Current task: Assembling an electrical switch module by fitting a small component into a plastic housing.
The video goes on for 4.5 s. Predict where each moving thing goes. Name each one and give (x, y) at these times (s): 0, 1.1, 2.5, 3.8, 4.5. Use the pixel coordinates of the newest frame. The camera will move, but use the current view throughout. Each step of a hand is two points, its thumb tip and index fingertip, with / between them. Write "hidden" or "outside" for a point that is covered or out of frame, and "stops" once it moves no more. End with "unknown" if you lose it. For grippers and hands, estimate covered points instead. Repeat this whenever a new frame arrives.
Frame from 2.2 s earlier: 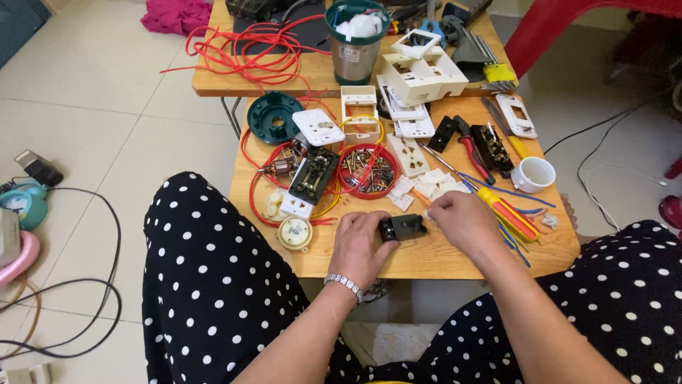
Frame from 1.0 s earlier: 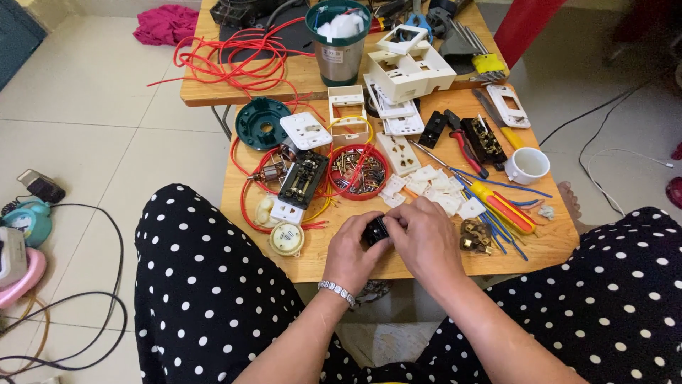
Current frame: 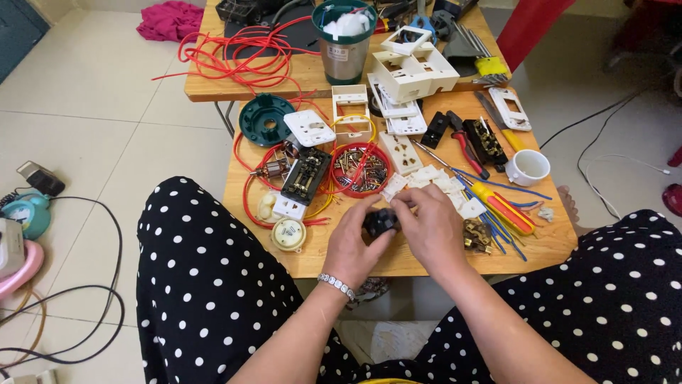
small white cotton wad: hidden (386, 218) (385, 216) (392, 213) (400, 214)
left hand: (393, 236)/(380, 196) (397, 243)/(387, 213) stops
right hand: (395, 206)/(396, 204) (392, 225)/(390, 216) (392, 220)/(390, 213) (400, 221)/(396, 214) (410, 221)/(408, 220)

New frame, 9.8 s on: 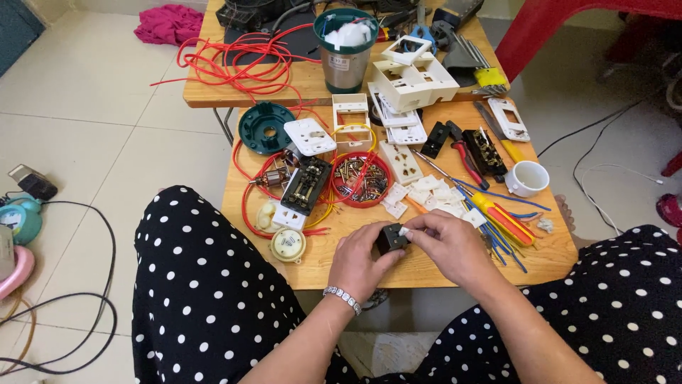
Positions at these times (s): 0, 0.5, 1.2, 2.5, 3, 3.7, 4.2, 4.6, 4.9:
black plastic switch cover with label: (391, 239) (392, 237) (392, 238) (375, 236) (370, 235) (377, 234) (380, 236) (377, 233) (370, 235)
left hand: (401, 256)/(392, 224) (401, 254)/(392, 224) (402, 256)/(393, 224) (394, 247)/(379, 216) (391, 249)/(380, 217) (394, 246)/(379, 216) (388, 246)/(378, 207) (388, 248)/(379, 217) (388, 249)/(377, 220)
right hand: (414, 239)/(408, 233) (411, 230)/(406, 230) (413, 239)/(409, 236) (396, 236)/(394, 229) (389, 237)/(388, 235) (400, 244)/(399, 237) (406, 219)/(405, 215) (403, 224)/(401, 218) (391, 226)/(390, 221)

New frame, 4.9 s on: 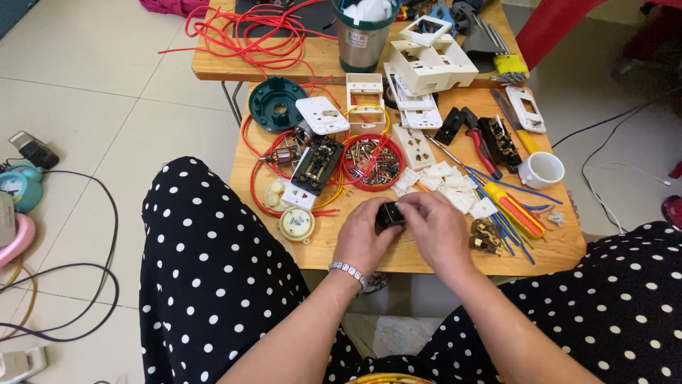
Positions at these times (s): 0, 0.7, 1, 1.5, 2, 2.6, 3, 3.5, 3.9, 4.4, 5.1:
black plastic switch cover with label: (391, 214) (394, 213) (385, 216) (392, 201) (367, 198) (355, 206) stops
black plastic switch cover with protruding pin: (450, 126) (450, 126) (450, 126) (450, 126) (450, 126) (450, 126) (450, 126) (503, 155) (461, 204) (425, 235) (412, 225)
small white cotton wad: hidden hidden hidden (434, 203) (461, 189) (496, 170) (517, 157) (519, 154) hidden hidden (431, 215)
black switch base with metal contacts: (317, 164) (317, 164) (317, 164) (317, 164) (327, 163) (331, 169) stops
left hand: (399, 232)/(390, 204) (399, 233)/(391, 204) (398, 231)/(390, 203) (381, 223)/(390, 191) (353, 217)/(362, 195) (443, 262)/(440, 258) (438, 269)/(445, 249) (438, 273)/(441, 258) (420, 246)/(418, 217) (413, 252)/(406, 208) (405, 228)/(398, 206)
right hand: (404, 210)/(403, 204) (412, 216)/(410, 213) (390, 209)/(389, 202) (438, 203)/(436, 199) (477, 189)/(469, 179) (478, 169)/(481, 161) (496, 151)/(511, 131) (504, 146)/(504, 144) (468, 193)/(465, 182) (429, 228)/(420, 220) (434, 224)/(438, 208)

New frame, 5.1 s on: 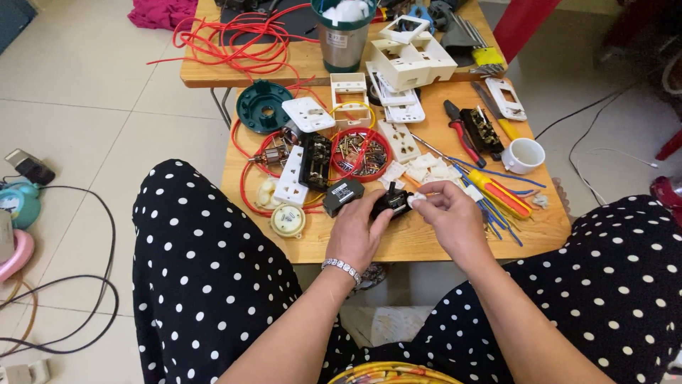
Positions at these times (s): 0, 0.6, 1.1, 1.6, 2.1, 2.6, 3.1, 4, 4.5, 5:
small white cotton wad: (416, 198) (394, 204) (388, 208) (387, 206) (390, 208) hidden hidden hidden hidden hidden
left hand: (390, 212)/(382, 192) (395, 230)/(383, 200) (396, 231)/(386, 205) (394, 233)/(384, 206) (396, 233)/(385, 206) (397, 232)/(385, 206) (394, 229)/(383, 203) stops
right hand: (419, 207)/(422, 191) (396, 208)/(392, 198) (390, 212)/(392, 206) (389, 210)/(385, 204) (394, 210)/(392, 207) (397, 209)/(392, 204) (419, 201)/(419, 192) (395, 209)/(396, 202) (388, 210)/(387, 204) (392, 207)/(393, 204)

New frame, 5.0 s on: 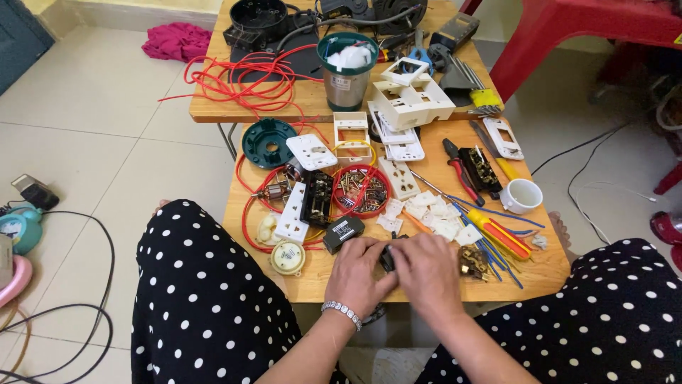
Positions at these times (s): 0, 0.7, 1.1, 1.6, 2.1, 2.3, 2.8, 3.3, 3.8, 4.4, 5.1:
right hand: (393, 250)/(395, 247) (395, 265)/(396, 256) (408, 241)/(408, 236) (393, 250)/(389, 248) (386, 261)/(384, 256) (391, 248)/(390, 243) (384, 264)/(381, 257) (392, 251)/(394, 245) (416, 247)/(416, 243) (409, 246)/(410, 242) (393, 255)/(393, 252)

